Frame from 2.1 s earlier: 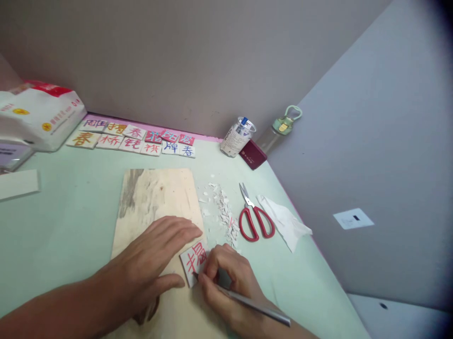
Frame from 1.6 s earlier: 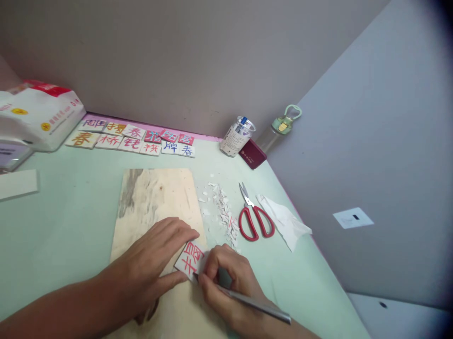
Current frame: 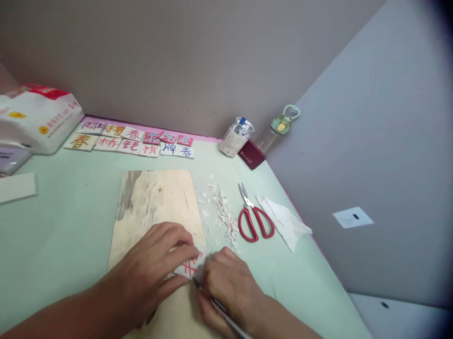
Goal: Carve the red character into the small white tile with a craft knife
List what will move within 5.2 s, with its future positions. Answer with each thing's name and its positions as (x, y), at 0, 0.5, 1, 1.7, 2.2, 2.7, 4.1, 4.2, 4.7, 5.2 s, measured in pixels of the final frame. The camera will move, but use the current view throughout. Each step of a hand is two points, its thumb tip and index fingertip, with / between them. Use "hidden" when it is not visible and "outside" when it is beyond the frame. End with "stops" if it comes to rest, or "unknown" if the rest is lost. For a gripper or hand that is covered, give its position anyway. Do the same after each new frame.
small white tile with red character: (190, 263) (195, 262) (191, 263) (191, 265) (192, 262) (191, 262) (200, 271) stops
silver craft knife: (226, 316) (233, 315) (245, 308) (244, 306) (251, 294) (251, 294) (244, 308) (244, 313) (238, 319) (244, 318)
left hand: (185, 264)/(197, 262) (188, 268)/(192, 283) (183, 268)/(196, 265) (186, 267)/(196, 275) (180, 270)/(192, 267) (176, 266)/(194, 247) (181, 275)/(203, 247) (182, 275)/(202, 247) (184, 274)/(201, 247) (183, 270)/(202, 249)
right hand: (208, 288)/(212, 311) (209, 286)/(214, 300) (208, 282)/(221, 298) (208, 279)/(218, 294) (215, 273)/(226, 286) (215, 275)/(228, 286) (208, 285)/(219, 299) (209, 284)/(219, 300) (213, 292)/(224, 311) (212, 290)/(225, 303)

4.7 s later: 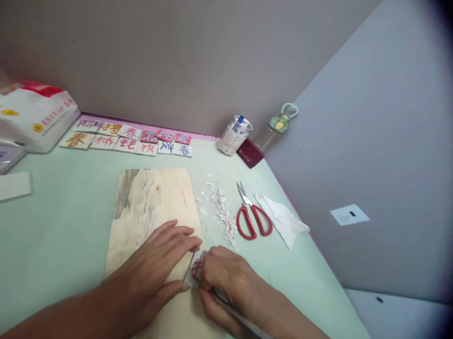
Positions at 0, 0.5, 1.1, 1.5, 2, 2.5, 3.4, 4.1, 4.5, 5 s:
small white tile with red character: (197, 270) (198, 269) (198, 269) (199, 271) (197, 277) (194, 279) (195, 280) (192, 281) stops
silver craft knife: (235, 315) (241, 314) (226, 313) (234, 315) (251, 296) (244, 300) (246, 299) (252, 288) (244, 294) (244, 304)
left hand: (182, 272)/(199, 245) (181, 268)/(200, 247) (188, 273)/(208, 244) (190, 279)/(208, 247) (170, 287)/(200, 250) (174, 286)/(202, 250) (180, 281)/(198, 251) (171, 276)/(198, 247) (180, 279)/(199, 243) (178, 284)/(198, 247)
right hand: (211, 290)/(221, 308) (209, 287)/(222, 300) (205, 284)/(212, 300) (207, 288)/(217, 299) (209, 285)/(221, 287) (207, 279)/(216, 289) (210, 279)/(221, 290) (213, 279)/(224, 283) (206, 277)/(216, 285) (211, 280)/(218, 291)

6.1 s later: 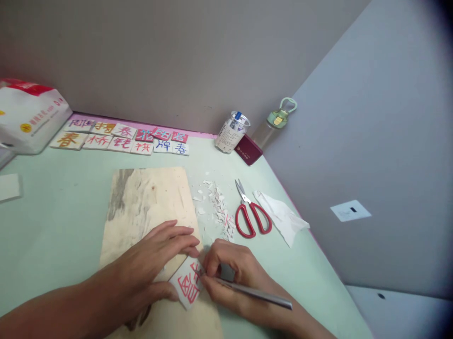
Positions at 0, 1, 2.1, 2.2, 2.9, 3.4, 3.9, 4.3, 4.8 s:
small white tile with red character: (188, 282) (188, 282) (189, 282) (189, 282) (190, 282) (191, 277) (188, 277) (188, 272) (191, 270)
silver craft knife: (243, 289) (243, 301) (246, 300) (246, 302) (236, 317) (236, 307) (241, 302) stops
left hand: (178, 291)/(196, 253) (181, 291)/(195, 248) (181, 290)/(196, 250) (180, 292)/(197, 251) (183, 294)/(196, 253) (179, 290)/(194, 244) (168, 280)/(193, 244) (177, 281)/(193, 258) (172, 276)/(188, 259)
right hand: (207, 287)/(216, 288) (206, 283)/(215, 291) (209, 289)/(218, 293) (209, 290)/(218, 292) (208, 288)/(220, 299) (208, 278)/(218, 293) (205, 275)/(213, 288) stops

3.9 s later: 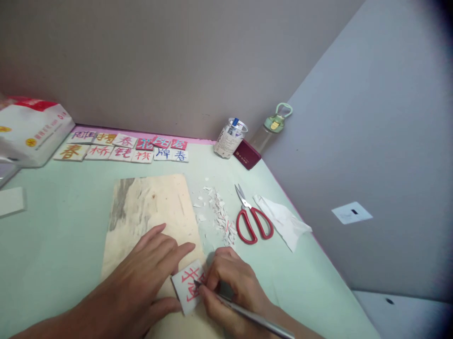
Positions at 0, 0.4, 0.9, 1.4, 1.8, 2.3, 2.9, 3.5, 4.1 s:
small white tile with red character: (190, 286) (190, 282) (193, 279) (193, 278) (193, 278) (192, 278) (193, 277) (190, 277) (184, 282)
silver craft knife: (243, 312) (243, 311) (243, 313) (235, 320) (228, 323) (229, 323) (231, 327) (241, 323) (233, 330)
left hand: (170, 291)/(195, 253) (179, 291)/(195, 267) (174, 286)/(190, 268) (179, 289)/(187, 272) (178, 287)/(186, 272) (183, 288)/(184, 272) (184, 294)/(184, 271) (187, 300)/(181, 271) (194, 299)/(196, 258)
right hand: (207, 284)/(215, 298) (205, 283)/(215, 297) (207, 283)/(217, 299) (204, 288)/(213, 304) (205, 290)/(209, 307) (205, 293)/(208, 311) (207, 300)/(214, 316) (207, 296)/(218, 310) (208, 301)/(221, 316)

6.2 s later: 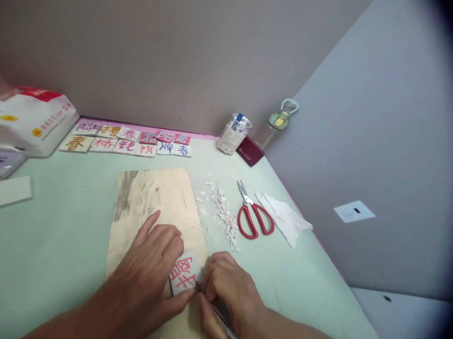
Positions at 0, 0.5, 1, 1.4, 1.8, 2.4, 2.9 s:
small white tile with red character: (184, 273) (183, 271) (183, 266) (181, 267) (181, 264) (185, 267) (197, 256)
silver craft knife: (221, 320) (200, 292) (224, 309) (200, 284) (251, 292) (249, 295) (216, 282)
left hand: (182, 272)/(182, 270) (179, 273)/(182, 268) (181, 267)/(179, 262) (179, 265)/(179, 260) (175, 268)/(182, 257) (188, 262)/(189, 272) (183, 261)/(194, 277)
right hand: (208, 292)/(212, 313) (194, 327)/(197, 337) (207, 290)/(211, 315) (196, 305)/(201, 319) (212, 273)/(219, 290) (214, 266)/(220, 281) (213, 261)/(209, 275)

